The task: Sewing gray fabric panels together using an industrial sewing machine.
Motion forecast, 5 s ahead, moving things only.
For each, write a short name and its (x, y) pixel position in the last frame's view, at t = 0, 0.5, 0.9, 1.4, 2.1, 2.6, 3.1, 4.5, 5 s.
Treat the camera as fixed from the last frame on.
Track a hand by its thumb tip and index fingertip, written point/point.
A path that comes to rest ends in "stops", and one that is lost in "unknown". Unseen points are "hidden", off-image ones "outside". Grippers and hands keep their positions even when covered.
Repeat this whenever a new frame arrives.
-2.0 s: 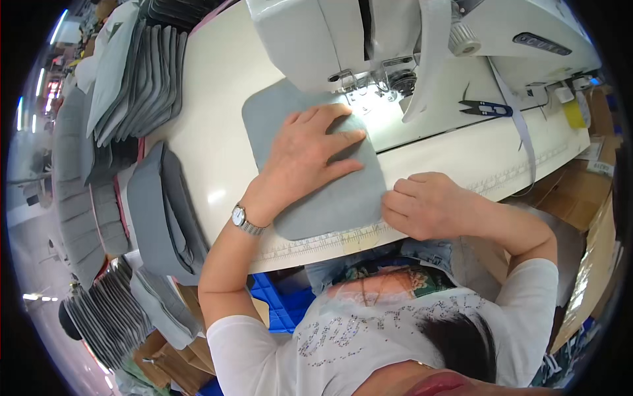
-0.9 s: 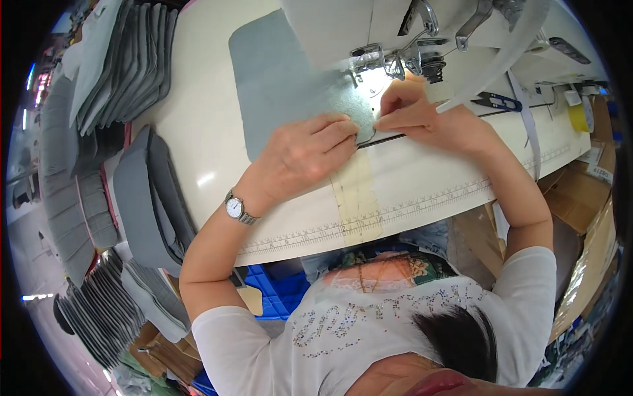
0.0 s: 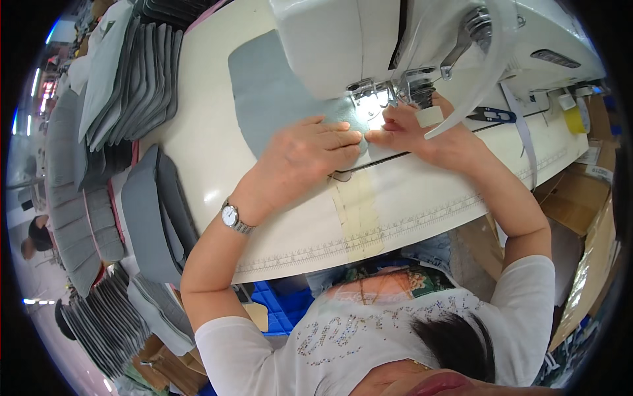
two-layer gray fabric panel: (293, 104) (276, 93) (276, 124) (286, 157) (299, 164) (300, 162) (298, 160) (285, 134) (284, 134)
left hand: (340, 160)/(357, 149) (334, 130)/(346, 118) (344, 128)/(353, 115) (352, 154)/(357, 123) (344, 206)/(357, 196) (351, 205)/(357, 199) (359, 193)/(365, 189) (350, 139)/(348, 124) (342, 171)/(355, 159)
right hand: (396, 138)/(376, 139) (387, 120)/(384, 115) (390, 119)/(383, 105) (393, 124)/(388, 110) (407, 205)/(394, 197) (409, 203)/(397, 188) (394, 191)/(391, 184) (387, 160)/(380, 150) (396, 145)/(377, 149)

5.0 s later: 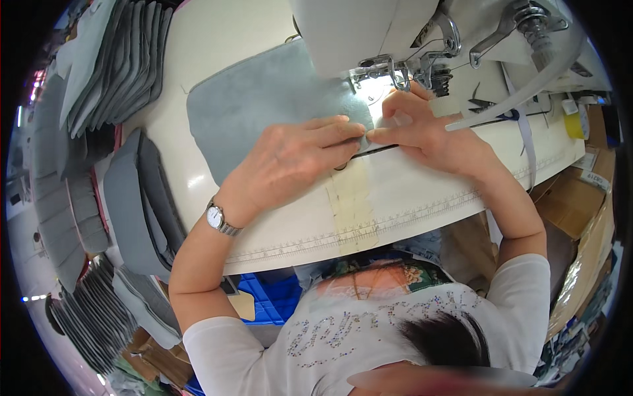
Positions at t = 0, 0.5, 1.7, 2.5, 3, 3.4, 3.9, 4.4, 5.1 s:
two-layer gray fabric panel: (275, 117) (275, 116) (273, 141) (304, 164) (301, 168) (298, 167) (298, 161) (309, 169) (302, 127)
left hand: (335, 158)/(350, 147) (329, 150)/(353, 141) (340, 120)/(349, 92) (337, 199)/(340, 185) (325, 241)/(336, 236) (327, 244)/(331, 239) (338, 166)/(342, 158) (355, 198)/(368, 174) (351, 138)/(359, 114)
right hand: (393, 135)/(374, 137) (392, 137)/(370, 134) (397, 108)/(362, 104) (411, 135)/(404, 131) (379, 230)/(373, 223) (364, 244)/(371, 239) (365, 252)/(368, 246) (401, 249)/(395, 240) (405, 187)/(398, 181)

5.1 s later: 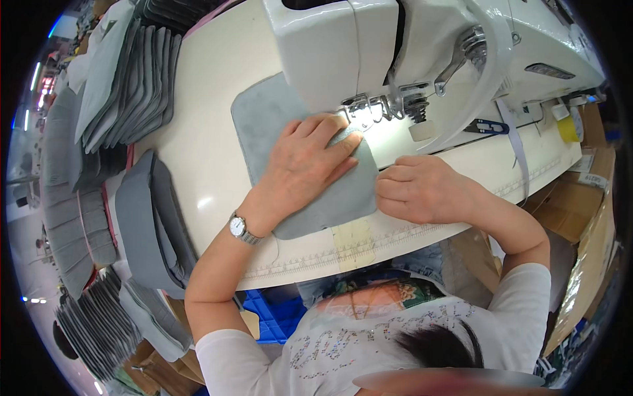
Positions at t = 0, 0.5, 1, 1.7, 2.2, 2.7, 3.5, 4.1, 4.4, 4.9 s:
two-layer gray fabric panel: (302, 153) (301, 142) (279, 115) (293, 101) (294, 101) (300, 113) (295, 131) (294, 143) (296, 138) (297, 128)
white foam sheet: hidden hidden (520, 227) (466, 288) (337, 218) (307, 195) hidden hidden hidden hidden
left hand: (347, 162)/(354, 139) (317, 198)/(321, 179) (281, 174)/(289, 162) (289, 128)/(288, 120) (310, 151)/(307, 140) (262, 169)/(259, 157) (340, 185)/(342, 160) (343, 189)/(353, 180) (347, 190)/(358, 180) (358, 190)/(363, 181)
right hand: (399, 206)/(392, 201) (374, 181)/(374, 176) (503, 238)/(526, 215) (487, 318)/(495, 313) (365, 241)/(353, 230) (343, 194)/(321, 175) (382, 194)/(377, 184) (390, 213)/(384, 200) (392, 209)/(388, 197) (395, 202)/(389, 189)

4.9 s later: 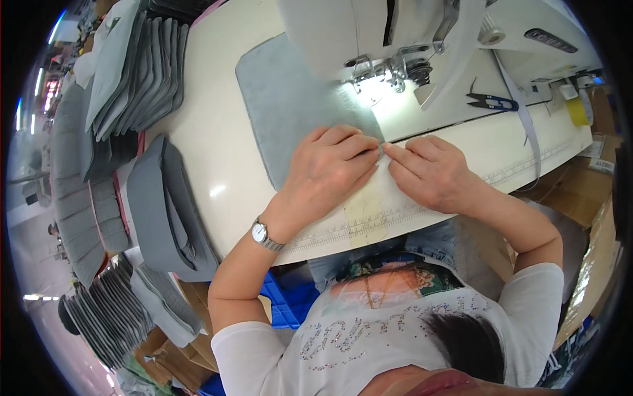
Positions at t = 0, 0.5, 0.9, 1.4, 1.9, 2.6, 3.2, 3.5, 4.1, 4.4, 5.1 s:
two-layer gray fabric panel: (307, 107) (298, 89) (283, 73) (274, 102) (285, 136) (297, 150) (290, 144) (295, 142) (289, 149) (290, 148) (281, 125)
left hand: (368, 165)/(373, 156) (356, 134)/(361, 123) (341, 113)/(348, 101) (357, 128)/(357, 105) (362, 137)/(367, 118) (361, 163)/(359, 145) (366, 152)/(366, 133) (233, 137)/(213, 121) (219, 161)/(187, 131) (220, 163)/(186, 135) (209, 137)/(175, 112)
right hand: (406, 178)/(400, 164) (391, 144)/(385, 132) (384, 123)/(375, 114) (377, 122)/(374, 112) (396, 104)/(394, 97) (397, 115)/(388, 104) (396, 112)/(377, 105) (399, 108)/(385, 96) (401, 154)/(378, 135) (400, 148)/(382, 131) (395, 125)/(375, 117)

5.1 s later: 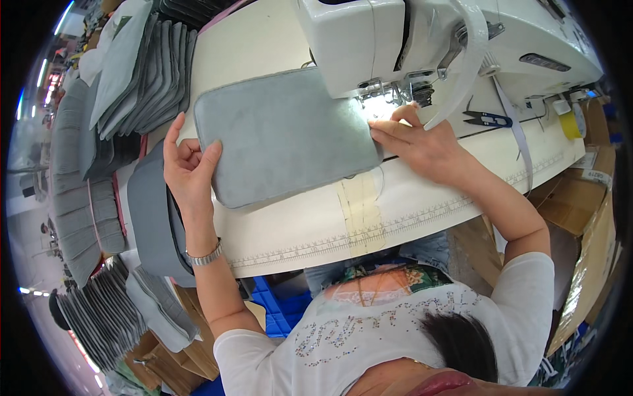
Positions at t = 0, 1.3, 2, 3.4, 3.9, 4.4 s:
two-layer gray fabric panel: (287, 136) (279, 104) (279, 117) (307, 203) (267, 211) (185, 204)
left hand: (216, 143)/(183, 116) (328, 130)/(352, 112) (336, 134)/(355, 122) (336, 198)/(332, 176) (254, 280)/(246, 262) (177, 275)/(151, 253)
right hand: (396, 140)/(377, 132) (404, 130)/(395, 120) (400, 124)/(382, 114) (408, 115)/(395, 109) (401, 106)/(394, 104) (409, 105)/(402, 102)

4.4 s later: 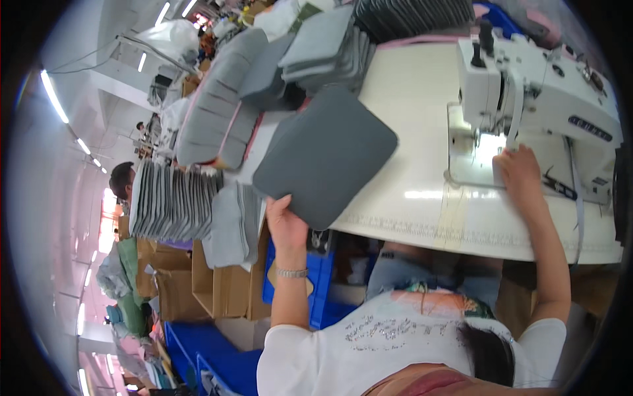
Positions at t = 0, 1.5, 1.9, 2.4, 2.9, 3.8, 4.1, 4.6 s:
stack of white foam sheets: hidden (547, 388) (550, 381) (564, 327) (559, 324) stops
dark gray fabric panel: hidden hidden hidden hidden hidden (286, 160) (290, 165) (319, 161)

